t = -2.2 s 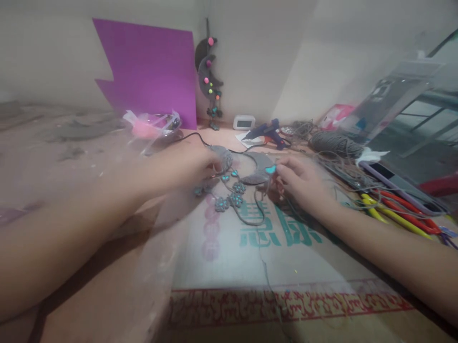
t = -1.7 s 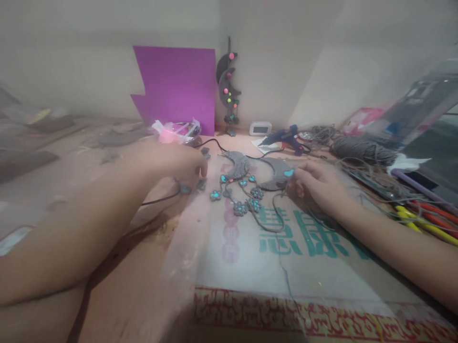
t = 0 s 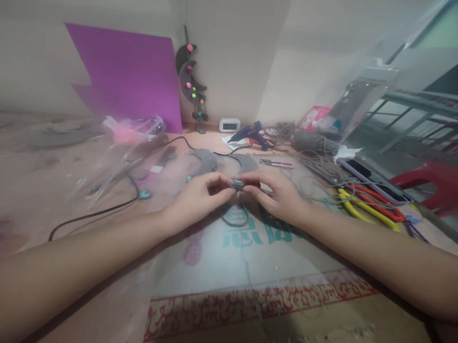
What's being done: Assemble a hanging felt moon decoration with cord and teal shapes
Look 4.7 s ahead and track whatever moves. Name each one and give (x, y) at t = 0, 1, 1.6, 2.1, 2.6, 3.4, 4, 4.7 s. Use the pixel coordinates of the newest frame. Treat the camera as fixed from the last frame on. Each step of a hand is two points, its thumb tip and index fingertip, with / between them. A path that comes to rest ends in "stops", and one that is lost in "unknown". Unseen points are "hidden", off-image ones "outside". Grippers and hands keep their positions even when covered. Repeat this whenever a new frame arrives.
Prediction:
left hand: (235, 191)/(235, 190) (233, 179)/(229, 179) (239, 193)/(237, 190) (235, 187)/(232, 192) (237, 189)/(237, 191) (235, 191)/(233, 192) (230, 180)/(227, 183) (231, 181)/(228, 184)
right hand: (244, 187)/(235, 183) (252, 176)/(254, 182) (243, 181)/(247, 188) (240, 190)/(241, 189) (242, 181)/(246, 191) (247, 183)/(243, 186) (267, 161)/(261, 159) (249, 141)/(251, 134)

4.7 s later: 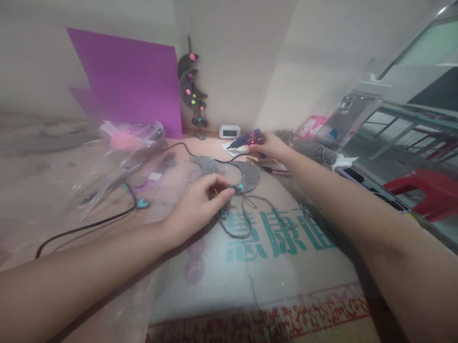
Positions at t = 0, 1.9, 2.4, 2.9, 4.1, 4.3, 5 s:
blue hot glue gun: (248, 139) hidden (288, 189) hidden (287, 189) (287, 189) (269, 132)

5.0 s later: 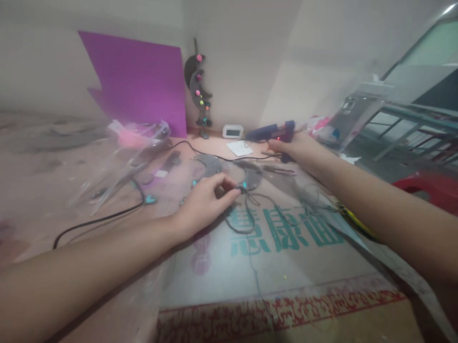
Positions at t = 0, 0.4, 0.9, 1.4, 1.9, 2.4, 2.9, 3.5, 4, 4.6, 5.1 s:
teal and grey felt charm: (243, 187) (244, 187) (243, 186) (244, 187) (243, 193) (244, 195) stops
blue hot glue gun: (273, 132) (267, 137) (258, 143) stops

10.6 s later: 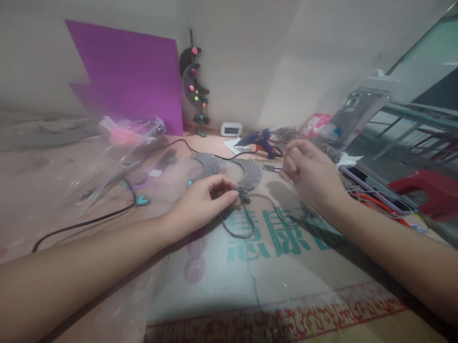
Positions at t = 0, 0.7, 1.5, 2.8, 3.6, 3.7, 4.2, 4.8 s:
left hand: (238, 193)/(235, 193) (240, 196)/(239, 195) (240, 199)/(246, 190) (229, 181)/(232, 182) (243, 202)/(241, 196) (242, 201)/(241, 197) (239, 198)/(242, 199) (240, 193)/(244, 176)
right hand: (283, 151)/(285, 152) (252, 194)/(244, 195) (244, 203)/(243, 206) (248, 201)/(244, 202) (247, 201)/(243, 202) (246, 202)/(243, 202) (247, 203)/(242, 203) (250, 198)/(246, 199)

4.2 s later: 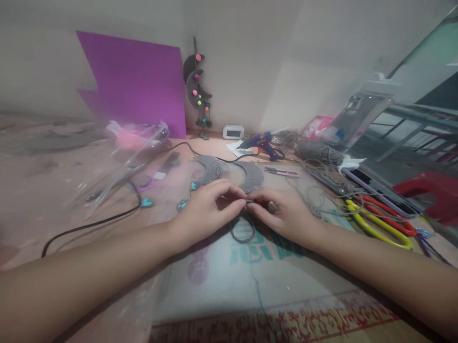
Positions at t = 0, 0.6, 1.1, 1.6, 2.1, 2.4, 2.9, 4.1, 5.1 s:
teal and grey felt charm: (247, 201) (248, 200) (249, 194) (247, 192) (245, 188) (246, 192) (246, 190) (245, 193) (248, 189)
left hand: (242, 200)/(245, 201) (243, 195)/(247, 178) (236, 182)/(233, 189) (242, 194)/(240, 196) (239, 190)/(238, 192) (241, 192)/(237, 196) (241, 190)/(238, 195) (244, 203)/(245, 204) (243, 202)/(244, 189)
right hand: (249, 205)/(245, 205) (252, 200)/(249, 201) (254, 196)/(253, 199) (255, 193)/(249, 188) (246, 210)/(240, 189) (252, 193)/(249, 194) (248, 214)/(240, 193) (245, 200)/(244, 189) (255, 188)/(248, 184)

